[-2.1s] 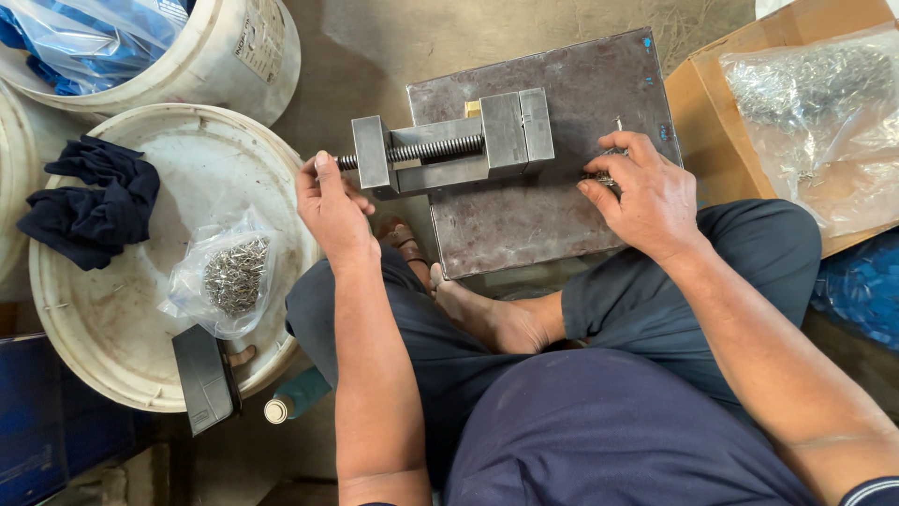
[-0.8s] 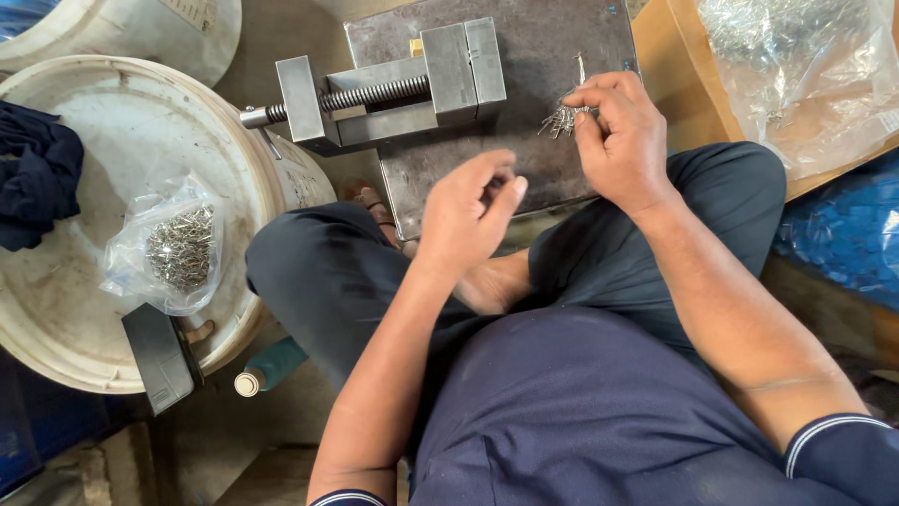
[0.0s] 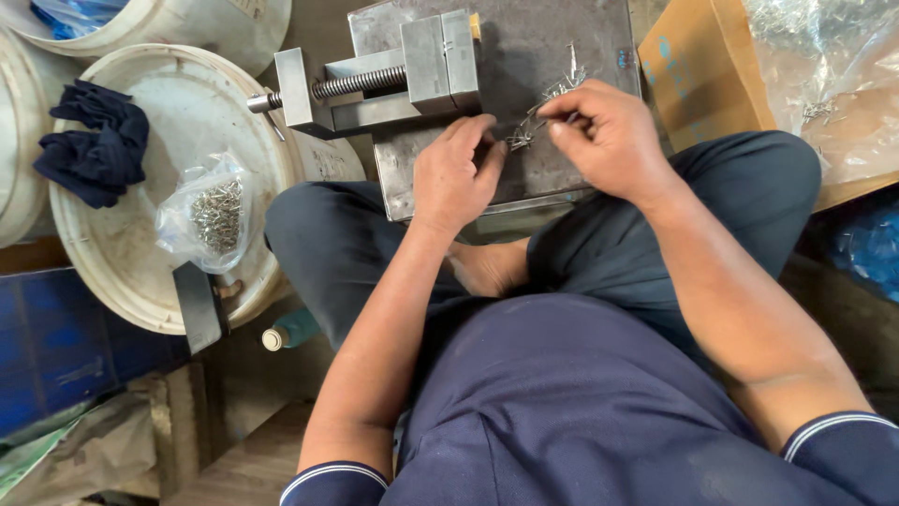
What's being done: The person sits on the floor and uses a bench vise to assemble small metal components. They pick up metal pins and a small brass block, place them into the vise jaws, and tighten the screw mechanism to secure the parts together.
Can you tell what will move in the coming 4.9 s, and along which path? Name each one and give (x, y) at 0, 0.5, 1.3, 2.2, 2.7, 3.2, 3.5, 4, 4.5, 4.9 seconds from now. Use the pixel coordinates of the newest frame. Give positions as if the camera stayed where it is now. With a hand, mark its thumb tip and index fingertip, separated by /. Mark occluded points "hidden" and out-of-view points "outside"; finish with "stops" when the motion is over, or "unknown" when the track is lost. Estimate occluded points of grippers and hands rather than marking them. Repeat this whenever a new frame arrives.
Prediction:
small metal pin: hidden (527, 134) (503, 132) (489, 129) (444, 41) (426, 40) hidden hidden hidden hidden
small metal pin: hidden hidden hidden hidden (463, 120) (457, 114) (465, 118) (459, 98) (426, 38) hidden
left hand: (500, 146)/(493, 123) (512, 144)/(497, 119) (489, 142)/(486, 101) (480, 143)/(467, 144) (460, 127)/(458, 128) (454, 123)/(454, 124) (463, 132)/(456, 131) (460, 134)/(450, 120) (451, 126)/(449, 122) (454, 130)/(448, 121)
right hand: (553, 127)/(547, 115) (538, 137)/(539, 131) (519, 132)/(519, 132) (506, 130)/(509, 125) (459, 32)/(465, 25) (440, 20)/(438, 12) (467, 113)/(471, 102) (470, 92)/(473, 82) (429, 32)/(429, 24) (520, 88)/(518, 77)

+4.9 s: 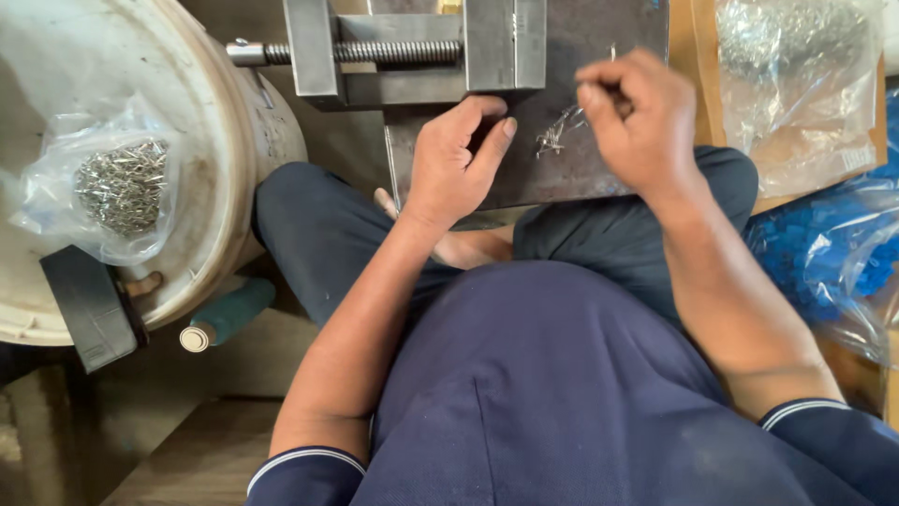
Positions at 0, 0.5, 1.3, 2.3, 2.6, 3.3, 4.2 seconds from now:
small metal pin: hidden (554, 148) (531, 129) (547, 79) outside outside hidden
left hand: (511, 122)/(501, 110) (521, 127)/(511, 111) (530, 146)/(527, 124) (523, 138)/(510, 134) (513, 128)/(508, 122) (513, 127)/(510, 118) (519, 133)/(518, 119)
right hand: (585, 85)/(585, 73) (563, 149)/(569, 142) (546, 127)/(543, 131) (560, 74)/(567, 68) outside outside (527, 118)/(527, 108)

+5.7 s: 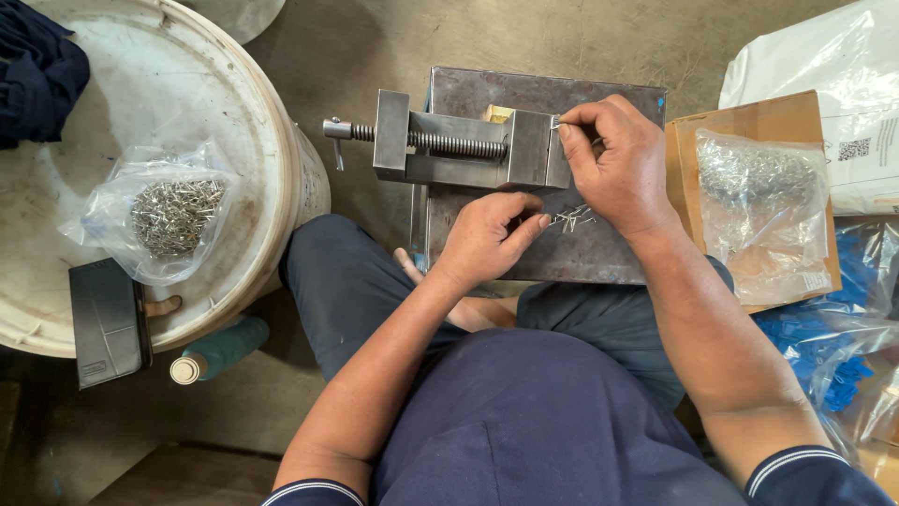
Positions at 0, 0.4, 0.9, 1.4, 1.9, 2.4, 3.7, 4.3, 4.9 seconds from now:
small metal pin: hidden hidden hidden (559, 230) (558, 224) (568, 194) hidden hidden hidden
left hand: (545, 221)/(538, 210) (541, 211)/(537, 201) (541, 219)/(534, 208) (545, 224)/(539, 213) (552, 241)/(549, 232) (547, 231)/(540, 204) (541, 215)/(530, 207) (545, 228)/(539, 211) (546, 226)/(540, 215)
right hand: (566, 127)/(571, 122) (564, 130)/(566, 118) (576, 241)/(581, 233) (562, 242)/(568, 239) (573, 222)/(568, 228) (581, 193)/(587, 186) (555, 232)/(560, 224) (589, 238)/(589, 227) (564, 235)/(572, 228)

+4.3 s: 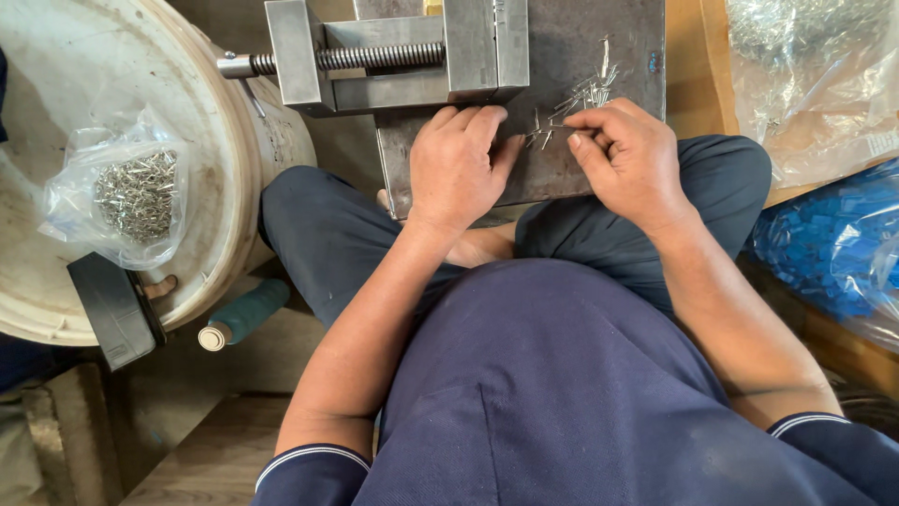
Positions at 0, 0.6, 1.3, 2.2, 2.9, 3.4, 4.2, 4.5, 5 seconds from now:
small metal pin: hidden (537, 135) (531, 130) (525, 132) (497, 9) hidden hidden hidden hidden
small metal pin: hidden hidden hidden hidden hidden (511, 123) outside (488, 5) hidden
left hand: (514, 135)/(501, 115) (514, 133)/(503, 120) (529, 152)/(519, 134) (516, 149)/(516, 134) (505, 125)/(499, 106) (507, 133)/(502, 139) (497, 118)/(490, 107) (495, 114)/(489, 102) (496, 123)/(486, 111)
right hand: (573, 136)/(571, 122) (542, 138)/(550, 128) (539, 124)/(547, 127) (536, 132)/(540, 125) (514, 9)/(511, 1) (518, 119)/(520, 114) outside (507, 1)/outside (543, 136)/(543, 125)

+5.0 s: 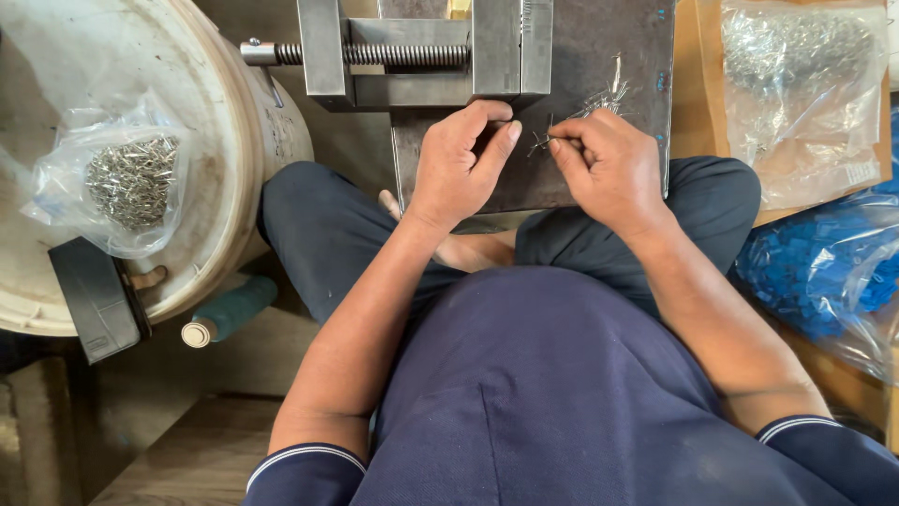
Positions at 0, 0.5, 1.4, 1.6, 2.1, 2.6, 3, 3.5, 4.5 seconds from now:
small metal pin: (538, 143) (543, 142) (553, 96) (539, 21) (532, 15) hidden hidden hidden hidden
small metal pin: hidden hidden hidden hidden hidden (543, 153) (537, 154) (538, 147) (532, 15)
left hand: (517, 127)/(507, 116) (523, 131)/(516, 113) (534, 146)/(525, 112) (530, 141)/(521, 114) (529, 138)/(520, 114) (520, 129)/(515, 116) (529, 141)/(527, 112) (536, 158)/(526, 156) (528, 140)/(522, 116)
right hand: (557, 144)/(558, 133) (553, 151)/(558, 144) (570, 91)/(576, 86) (561, 20)/(569, 14) (543, 13)/(549, 5) (556, 157)/(559, 146) (542, 159)/(545, 154) (548, 151)/(552, 141) (541, 17)/(547, 9)

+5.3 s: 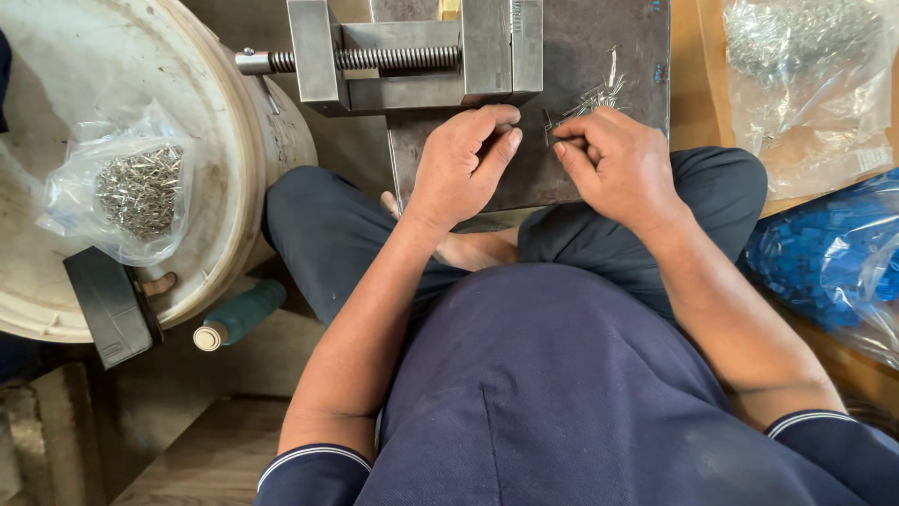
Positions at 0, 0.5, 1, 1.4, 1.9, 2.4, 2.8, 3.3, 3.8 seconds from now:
small metal pin: hidden (545, 134) (530, 143) (531, 137) (533, 149) (531, 14) (522, 21) hidden hidden
left hand: (516, 137)/(513, 118) (521, 141)/(517, 119) (533, 156)/(531, 142) (539, 166)/(535, 148) (532, 153)/(531, 143) (528, 137)/(522, 114) (530, 137)/(524, 115) (527, 143)/(523, 119) (524, 145)/(521, 125)
right hand: (560, 148)/(563, 136) (548, 143)/(556, 126) (540, 140)/(543, 137) (539, 139)/(544, 133) (543, 143)/(547, 139) (546, 13)/(554, 2) (537, 23)/(540, 11) (576, 114)/(580, 106) (552, 150)/(556, 143)

